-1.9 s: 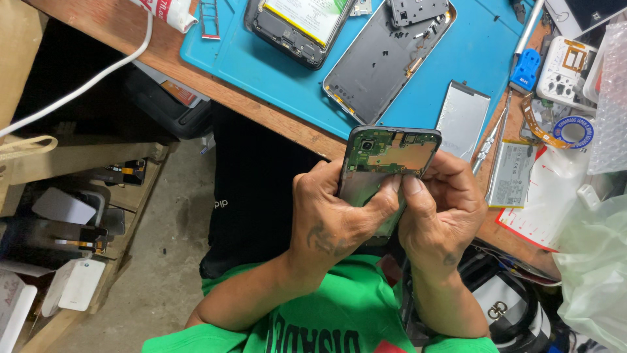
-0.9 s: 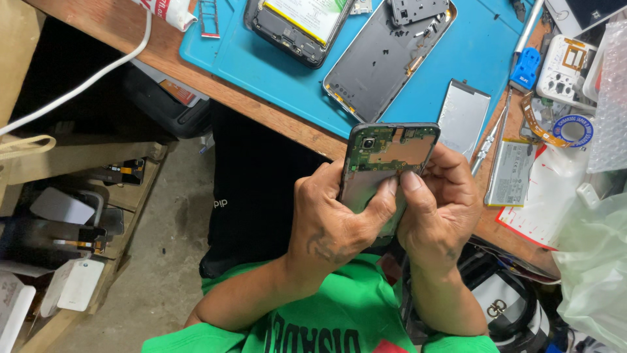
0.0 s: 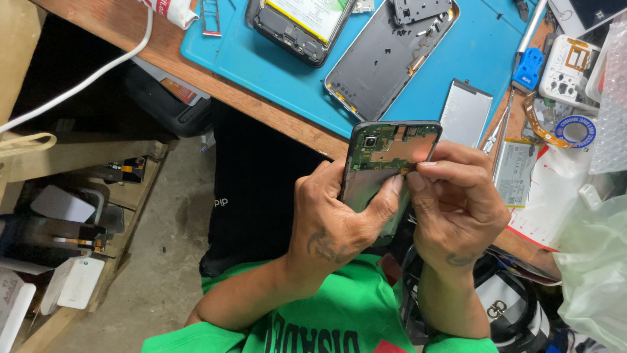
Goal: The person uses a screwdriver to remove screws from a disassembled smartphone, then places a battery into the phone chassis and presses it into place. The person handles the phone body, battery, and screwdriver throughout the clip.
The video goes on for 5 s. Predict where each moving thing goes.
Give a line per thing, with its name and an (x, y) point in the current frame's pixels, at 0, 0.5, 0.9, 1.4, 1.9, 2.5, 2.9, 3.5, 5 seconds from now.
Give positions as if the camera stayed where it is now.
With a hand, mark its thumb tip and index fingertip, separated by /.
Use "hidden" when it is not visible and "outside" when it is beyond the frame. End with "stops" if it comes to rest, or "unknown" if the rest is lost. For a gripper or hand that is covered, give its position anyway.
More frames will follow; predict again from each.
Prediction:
opened smartphone chassis with green circuit board: (386, 179) (387, 178) (388, 180) (389, 183) (381, 182) (381, 184) (383, 185) (382, 189) (384, 192)
left hand: (398, 181)/(386, 170) (402, 181)/(387, 172) (400, 180)/(391, 171) (401, 187)/(396, 171) (398, 181)/(392, 168) (397, 186)/(391, 176) (395, 189)/(392, 177) (393, 180)/(397, 170) (382, 207)/(385, 189)
right hand: (413, 173)/(426, 172) (416, 171)/(428, 173) (422, 169)/(440, 173) (423, 171)/(445, 171) (421, 177)/(446, 162) (415, 178)/(424, 160) (411, 179)/(423, 166) (415, 177)/(422, 141) (412, 173)/(413, 136)

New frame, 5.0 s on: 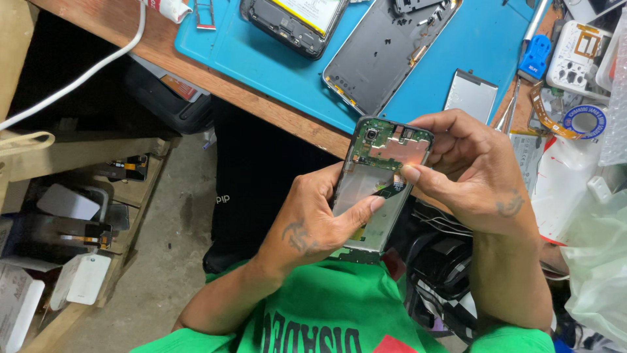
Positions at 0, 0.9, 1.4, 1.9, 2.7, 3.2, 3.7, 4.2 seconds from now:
opened smartphone chassis with green circuit board: (379, 188) (377, 182) (376, 183) (374, 185) (374, 188) (356, 173) (347, 154) (324, 138)
left hand: (378, 204)/(380, 185) (393, 190)/(384, 168) (389, 187)/(384, 173) (387, 185)/(388, 170) (375, 218)/(373, 181) (365, 195)/(362, 158) (358, 189)/(352, 148) (339, 176)/(328, 124)
right hand: (408, 168)/(409, 130) (406, 174)/(413, 134) (403, 176)/(411, 136) (399, 175)/(405, 137) (405, 167)/(406, 130) (476, 125)/(502, 104) (439, 146)/(504, 109) (461, 147)/(479, 114)

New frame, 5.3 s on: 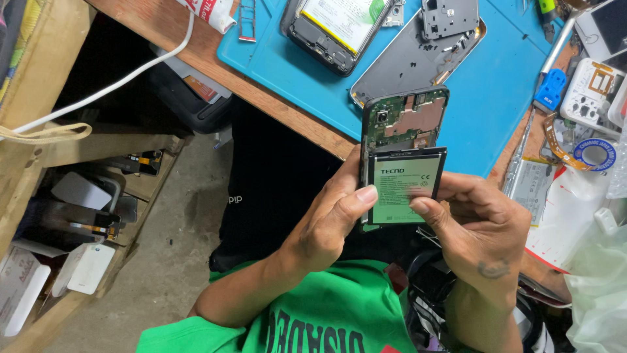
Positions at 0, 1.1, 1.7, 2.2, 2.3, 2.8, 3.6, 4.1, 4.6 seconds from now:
opened smartphone chassis with green circuit board: (401, 157) (399, 160) (416, 195) (410, 194) (411, 195) (412, 194) (412, 193) stops
silver TECNO battery: (406, 186) (404, 187) (430, 215) (415, 214) (416, 214) (418, 211) (418, 208) (416, 211) (411, 209)
left hand: (369, 193)/(397, 145) (392, 193)/(399, 156) (397, 221)/(409, 176) (423, 198)/(418, 178) (417, 195)/(415, 183) (417, 195)/(412, 177) (411, 195)/(404, 188) (409, 196)/(397, 199) (406, 190)/(399, 194)
right hand: (421, 200)/(430, 180) (401, 199)/(434, 177) (445, 190)/(433, 163) (435, 197)/(426, 170) (435, 196)/(428, 169) (430, 192)/(429, 167) (424, 187)/(424, 166) (430, 188)/(425, 168) (424, 188)/(421, 162)

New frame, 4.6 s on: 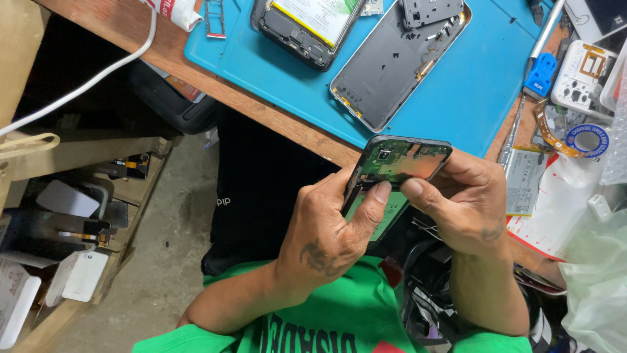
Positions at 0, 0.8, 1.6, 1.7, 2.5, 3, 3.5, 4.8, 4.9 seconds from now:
opened smartphone chassis with green circuit board: (391, 188) (392, 184) (394, 190) (395, 191) (398, 195) (402, 201) (406, 202) (401, 198) (400, 198)
silver TECNO battery: (379, 212) (377, 205) (379, 208) (380, 209) (376, 218) (371, 222) (373, 221) (380, 221) (379, 221)
left hand: (387, 188)/(382, 191) (393, 195)/(382, 184) (391, 199)/(384, 185) (392, 201)/(386, 185) (397, 213)/(382, 213) (402, 217)/(385, 211) stops
right hand: (409, 183)/(405, 157) (408, 177)/(405, 161) (414, 192)/(411, 171) (417, 198)/(414, 172) (414, 200)/(414, 194) (407, 212)/(418, 200) (409, 213)/(420, 195) (417, 204)/(421, 195) (417, 204)/(421, 195)

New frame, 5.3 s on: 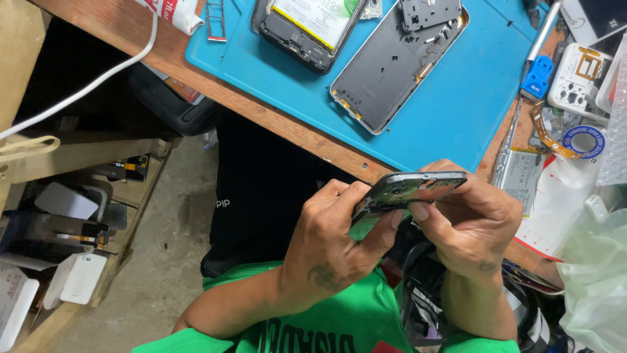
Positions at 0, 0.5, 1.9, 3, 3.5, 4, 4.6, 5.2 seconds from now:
opened smartphone chassis with green circuit board: (401, 200) (400, 200) (394, 191) (408, 173) (401, 161) (394, 152) stops
silver TECNO battery: (376, 223) (376, 222) (386, 212) (398, 192) (396, 181) (389, 174) stops
left hand: (404, 219)/(389, 204) (402, 219)/(392, 199) (386, 245)/(390, 175) (375, 220)/(388, 185) (380, 215)/(384, 175) (377, 211)/(377, 170) (374, 209)/(374, 168) (373, 211)/(369, 168)
right hand: (415, 206)/(422, 196) (413, 203)/(422, 195) (427, 172)/(423, 161) (446, 152)/(438, 137) (468, 160)/(438, 138) (420, 206)/(423, 170) (422, 209)/(419, 180) (416, 206)/(419, 178)

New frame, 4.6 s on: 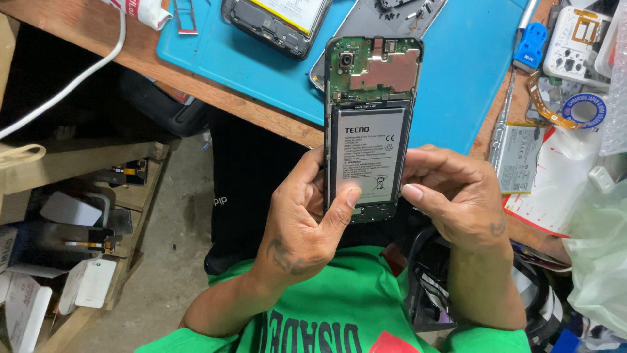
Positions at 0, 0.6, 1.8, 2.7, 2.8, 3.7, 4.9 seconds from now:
opened smartphone chassis with green circuit board: (369, 131) (374, 130) (358, 128) (398, 157) (397, 158) (383, 144) (391, 165)
silver TECNO battery: (367, 155) (371, 155) (358, 150) (387, 181) (387, 181) (380, 161) (386, 182)
left hand: (357, 192)/(355, 150) (357, 194)/(351, 150) (348, 188)/(344, 147) (368, 211)/(372, 175) (366, 212)/(369, 177) (353, 195)/(367, 150) (365, 210)/(376, 172)
right hand: (410, 190)/(406, 159) (405, 187)/(406, 157) (396, 191)/(401, 154) (430, 136)/(431, 123) (428, 137)/(428, 124) (415, 148)/(408, 91) (415, 133)/(421, 108)

